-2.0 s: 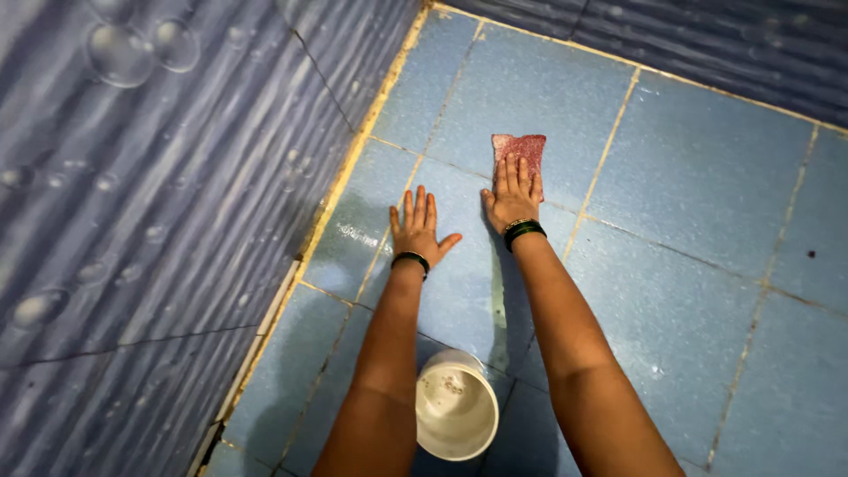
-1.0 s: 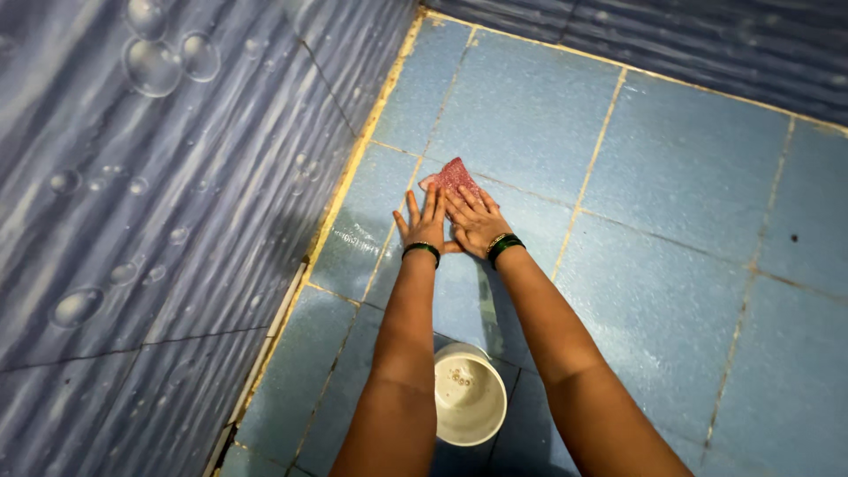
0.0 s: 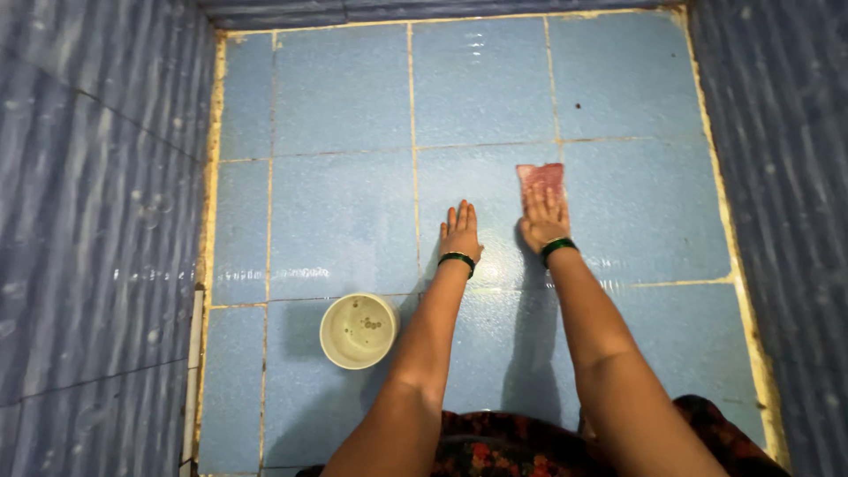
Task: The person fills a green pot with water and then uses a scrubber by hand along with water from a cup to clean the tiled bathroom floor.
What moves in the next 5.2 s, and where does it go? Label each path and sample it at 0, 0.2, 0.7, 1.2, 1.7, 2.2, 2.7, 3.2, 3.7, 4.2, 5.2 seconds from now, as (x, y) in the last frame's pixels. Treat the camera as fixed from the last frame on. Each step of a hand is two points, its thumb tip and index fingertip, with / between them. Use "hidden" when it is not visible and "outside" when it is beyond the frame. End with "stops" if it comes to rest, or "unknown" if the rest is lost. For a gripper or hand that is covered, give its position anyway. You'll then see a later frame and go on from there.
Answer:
pinkish-red scrub pad: (542, 188) (513, 206) (542, 196) (666, 215) (613, 214) (716, 239) (632, 223) (621, 218) (550, 263) (557, 245) (511, 251)
left hand: (482, 247)/(468, 204) (494, 222)/(473, 196) (519, 231)/(497, 204) (550, 244)/(527, 210) (602, 248)/(586, 216) (653, 269)/(641, 234) (621, 265)/(630, 222) (617, 244)/(616, 216) (570, 276)/(557, 246) (537, 287)/(538, 253) (503, 347)/(477, 295)
right hand: (524, 220)/(529, 187) (506, 243)/(504, 211) (536, 230)/(531, 201) (630, 236)/(650, 208) (601, 246)/(605, 218) (670, 251)/(699, 229) (631, 257)/(630, 233) (623, 247)/(627, 216) (548, 303)/(549, 266) (553, 274)/(560, 243) (498, 295)/(506, 251)

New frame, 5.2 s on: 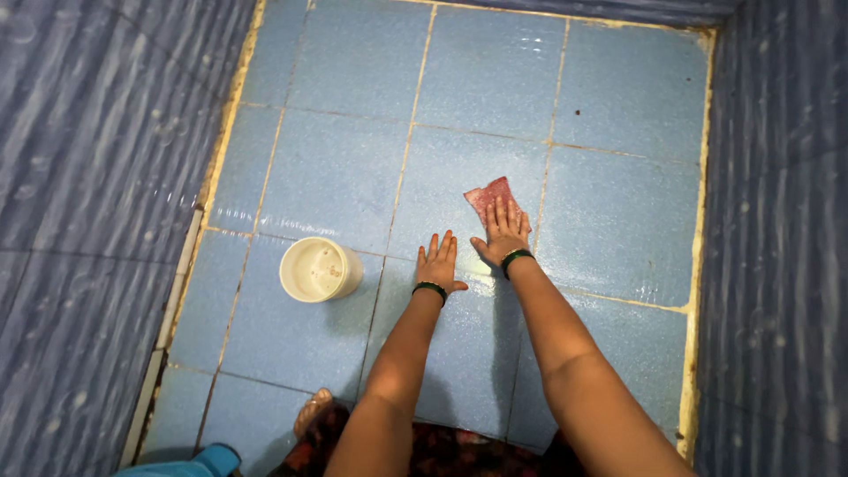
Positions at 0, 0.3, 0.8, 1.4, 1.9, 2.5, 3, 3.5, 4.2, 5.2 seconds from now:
pinkish-red scrub pad: (494, 205) (493, 209) (498, 217) (490, 246) (403, 301) (384, 318) (385, 328) (368, 313) hidden (368, 345)
white plastic cup: (319, 270) (319, 270) (319, 270) (319, 270) (319, 270) (319, 270) (324, 246) (370, 291) (402, 311) (308, 263)
left hand: (464, 291)/(452, 238) (456, 308)/(442, 252) (460, 318)/(447, 262) (458, 315)/(441, 282) (396, 346)/(384, 317) (356, 314)/(326, 299) (313, 267)/(279, 256) (342, 308)/(332, 275) (390, 322)/(382, 292) (349, 329)/(328, 305)
right hand: (472, 243)/(490, 205) (473, 271)/(489, 208) (480, 284)/(493, 214) (462, 296)/(482, 244) (394, 343)/(396, 306) (383, 355)/(376, 325) (399, 332)/(397, 325) (383, 317)/(380, 300) (396, 330)/(391, 310) (371, 386)/(359, 357)

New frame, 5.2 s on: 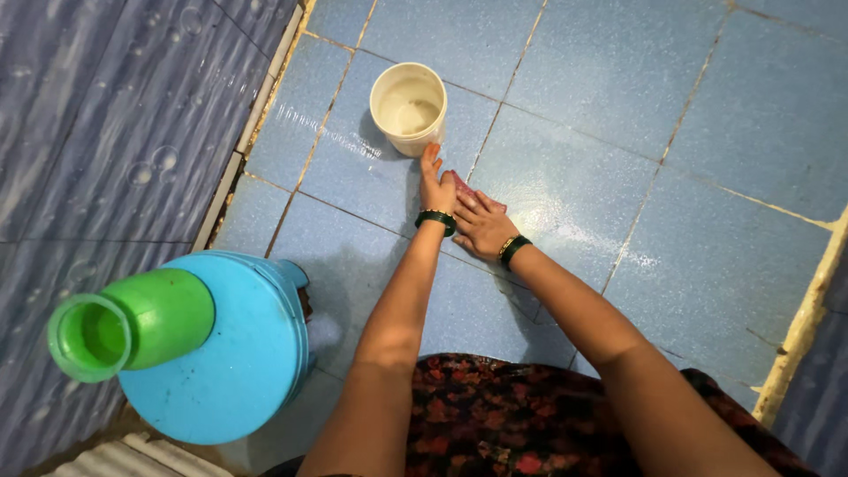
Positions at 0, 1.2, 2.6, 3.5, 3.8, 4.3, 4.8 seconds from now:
pinkish-red scrub pad: (464, 193) (589, 166) (528, 169) (515, 175) (528, 166) (646, 162) (654, 158)
left hand: (443, 176)/(427, 145) (513, 200)/(497, 167) (548, 188)/(528, 154) (523, 199)/(518, 161) (519, 161)/(515, 140) (541, 162)/(534, 141) (610, 196)/(596, 156)
right hand: (458, 235)/(452, 204) (552, 182)/(571, 158) (619, 175)/(607, 164) (582, 178)/(577, 164) (537, 189)/(550, 162) (592, 179)/(625, 158) (603, 184)/(630, 156)

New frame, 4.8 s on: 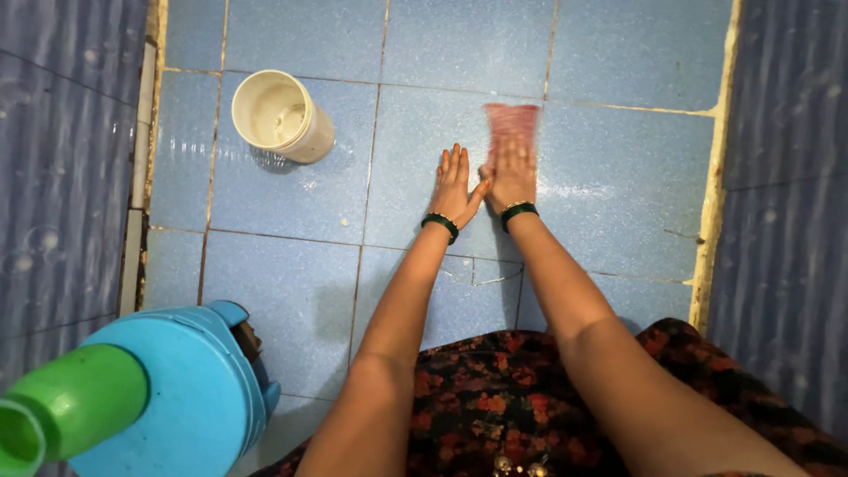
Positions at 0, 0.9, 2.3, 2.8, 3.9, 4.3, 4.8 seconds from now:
pinkish-red scrub pad: (511, 135) (482, 136) (394, 145) (400, 108) (497, 139) (413, 122) (436, 136)
left hand: (485, 183)/(461, 149) (492, 174)/(468, 140) (416, 177)/(389, 152) (431, 124)/(402, 101) (499, 172)/(496, 139) (440, 146)/(420, 120) (455, 161)/(445, 136)
right hand: (477, 173)/(491, 139) (478, 176)/(483, 142) (420, 163)/(419, 136) (498, 175)/(508, 140) (506, 175)/(521, 141) (515, 177)/(532, 143) (502, 176)/(519, 142)

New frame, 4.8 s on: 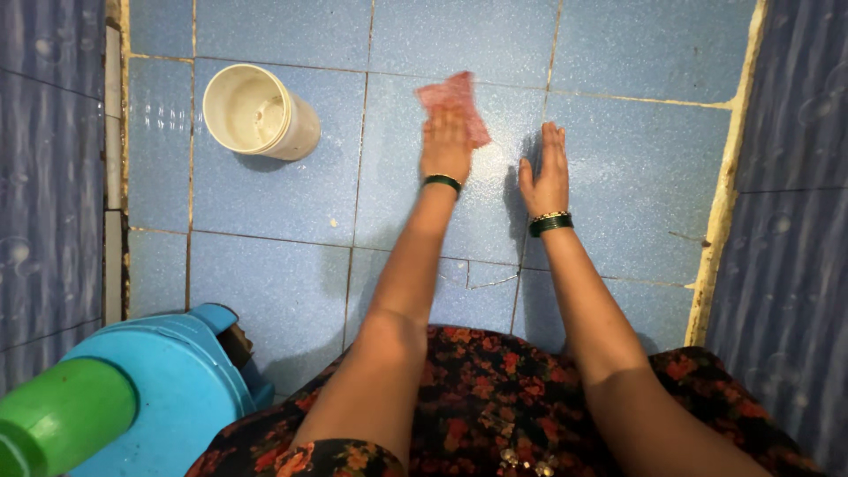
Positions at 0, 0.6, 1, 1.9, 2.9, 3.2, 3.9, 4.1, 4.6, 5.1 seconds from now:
pinkish-red scrub pad: (453, 113) (464, 122) (428, 94) (391, 102) (473, 137) (555, 141) (523, 146) (529, 142) (465, 132) (496, 71)
left hand: (473, 142)/(463, 112) (447, 158)/(430, 123) (388, 170)/(358, 137) (374, 170)/(337, 145) (442, 180)/(418, 147) (443, 182)/(420, 151) (444, 185)/(420, 156) (445, 186)/(421, 157) (443, 191)/(419, 161) (434, 217)/(411, 184)
right hand: (526, 162)/(549, 125) (459, 175)/(465, 135) (409, 148)/(421, 104) (383, 152)/(385, 110) (460, 176)/(463, 144) (520, 171)/(541, 140) (496, 177)/(510, 142) (494, 175)/(512, 138) (453, 173)/(457, 137) (460, 107)/(485, 70)

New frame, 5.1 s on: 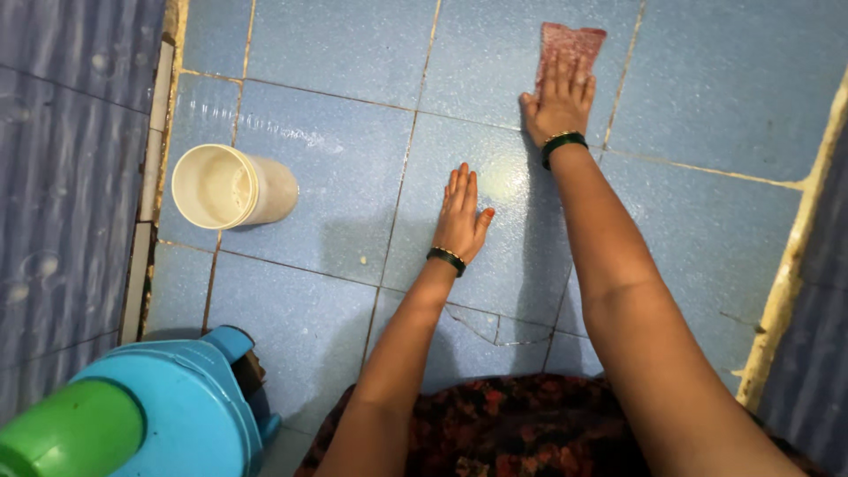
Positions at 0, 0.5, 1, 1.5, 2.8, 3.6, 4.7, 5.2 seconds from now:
pinkish-red scrub pad: (567, 60) (428, 105) (430, 127) (371, 143) (453, 149) (412, 175) (357, 247) (357, 247)
white plastic cup: (232, 187) (232, 187) (232, 187) (232, 187) (232, 187) (232, 187) (199, 206) (176, 207)
left hand: (491, 206)/(469, 171) (452, 127)/(422, 99) (443, 152)/(428, 122) (401, 160)/(376, 134) (462, 177)/(453, 145) (408, 184)/(382, 165) (216, 226)/(204, 240) (205, 261)/(189, 265)
right hand: (525, 95)/(554, 59) (483, 134)/(476, 113) (489, 156)/(479, 145) (489, 152)/(480, 141) (466, 183)/(467, 152) (427, 213)/(408, 189) (320, 225)/(311, 212) (268, 224)/(253, 208)

